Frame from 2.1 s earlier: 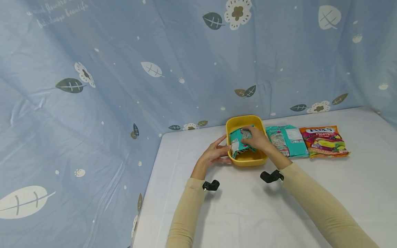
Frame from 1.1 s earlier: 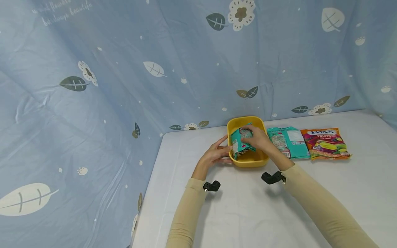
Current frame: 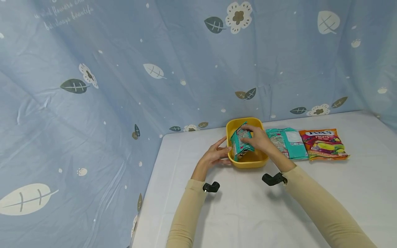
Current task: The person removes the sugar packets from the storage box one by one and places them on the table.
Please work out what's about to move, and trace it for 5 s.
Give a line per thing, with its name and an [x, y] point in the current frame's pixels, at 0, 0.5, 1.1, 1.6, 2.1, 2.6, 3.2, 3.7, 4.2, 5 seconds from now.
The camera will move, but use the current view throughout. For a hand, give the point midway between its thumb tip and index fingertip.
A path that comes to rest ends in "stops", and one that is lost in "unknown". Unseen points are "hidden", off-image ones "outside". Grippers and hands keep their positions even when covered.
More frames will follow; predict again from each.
teal candy packet: [243, 141] [243, 140] [244, 138] [246, 138] [248, 138] [252, 137] [258, 136] [262, 136] [268, 137] [278, 140]
right hand: [241, 133] [242, 132] [244, 130] [246, 129] [249, 126] [254, 125] [262, 123] [267, 122] [274, 122] [285, 126]

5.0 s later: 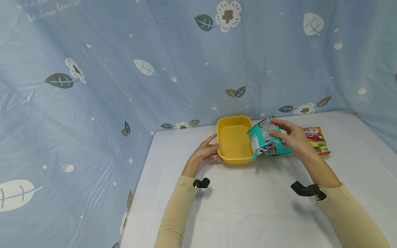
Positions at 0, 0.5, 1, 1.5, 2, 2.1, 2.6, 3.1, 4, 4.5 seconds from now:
teal candy packet: [265, 137] [268, 139] [272, 141] [276, 143] [279, 149] [279, 151] [280, 156] [280, 160] [281, 169] [283, 172]
right hand: [272, 123] [276, 127] [280, 129] [285, 132] [290, 138] [289, 140] [289, 145] [291, 149] [293, 159] [295, 163]

